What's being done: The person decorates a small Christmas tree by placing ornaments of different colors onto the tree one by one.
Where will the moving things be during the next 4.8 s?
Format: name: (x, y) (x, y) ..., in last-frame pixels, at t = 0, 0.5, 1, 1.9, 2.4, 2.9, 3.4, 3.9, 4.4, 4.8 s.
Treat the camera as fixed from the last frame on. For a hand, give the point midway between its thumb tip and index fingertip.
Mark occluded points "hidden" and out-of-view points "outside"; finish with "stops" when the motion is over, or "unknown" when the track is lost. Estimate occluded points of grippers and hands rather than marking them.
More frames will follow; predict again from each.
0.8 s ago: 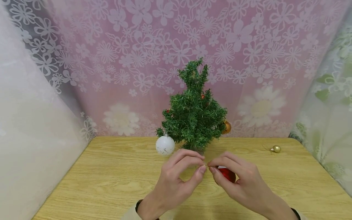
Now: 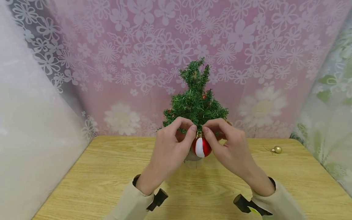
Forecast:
red and white ball ornament: (202, 147) (201, 129) (204, 127) (176, 130) stops
left hand: (199, 128) (198, 113) (200, 111) (201, 126) (195, 135) (189, 138) (183, 138) (177, 136) (171, 133) (170, 132)
right hand: (207, 130) (205, 112) (205, 111) (223, 122) (264, 131) (274, 138) (276, 143) (274, 145) (276, 149) (277, 152)

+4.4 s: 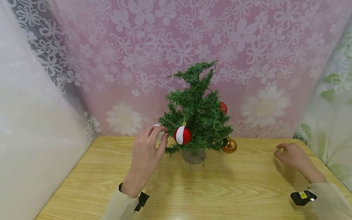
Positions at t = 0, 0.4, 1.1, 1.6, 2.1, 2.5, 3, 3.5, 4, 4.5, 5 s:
small gold ball ornament: (281, 151) (281, 154) (279, 158) (278, 153) (271, 149) (265, 150) (263, 151) (259, 153) (252, 157) (244, 161) (232, 172)
left hand: (172, 133) (171, 133) (169, 127) (169, 128) (170, 132) (182, 140) (187, 144) (196, 152) (206, 162) (218, 173) (222, 176)
right hand: (279, 150) (280, 153) (277, 157) (274, 153) (270, 150) (264, 151) (261, 152) (259, 156) (252, 161) (245, 167) (232, 175)

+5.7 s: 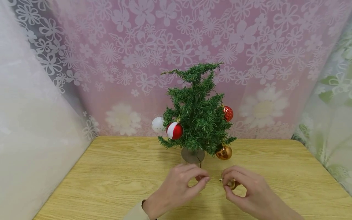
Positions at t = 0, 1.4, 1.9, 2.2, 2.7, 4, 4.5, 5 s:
small gold ball ornament: (230, 183) (207, 173) (207, 152) (207, 143) stops
left hand: (212, 178) (205, 167) (205, 142) (205, 128) (205, 127) (178, 132) (181, 131) (182, 131)
right hand: (227, 187) (219, 169) (220, 144) (218, 130) (214, 128) (227, 137) (225, 134) (225, 131)

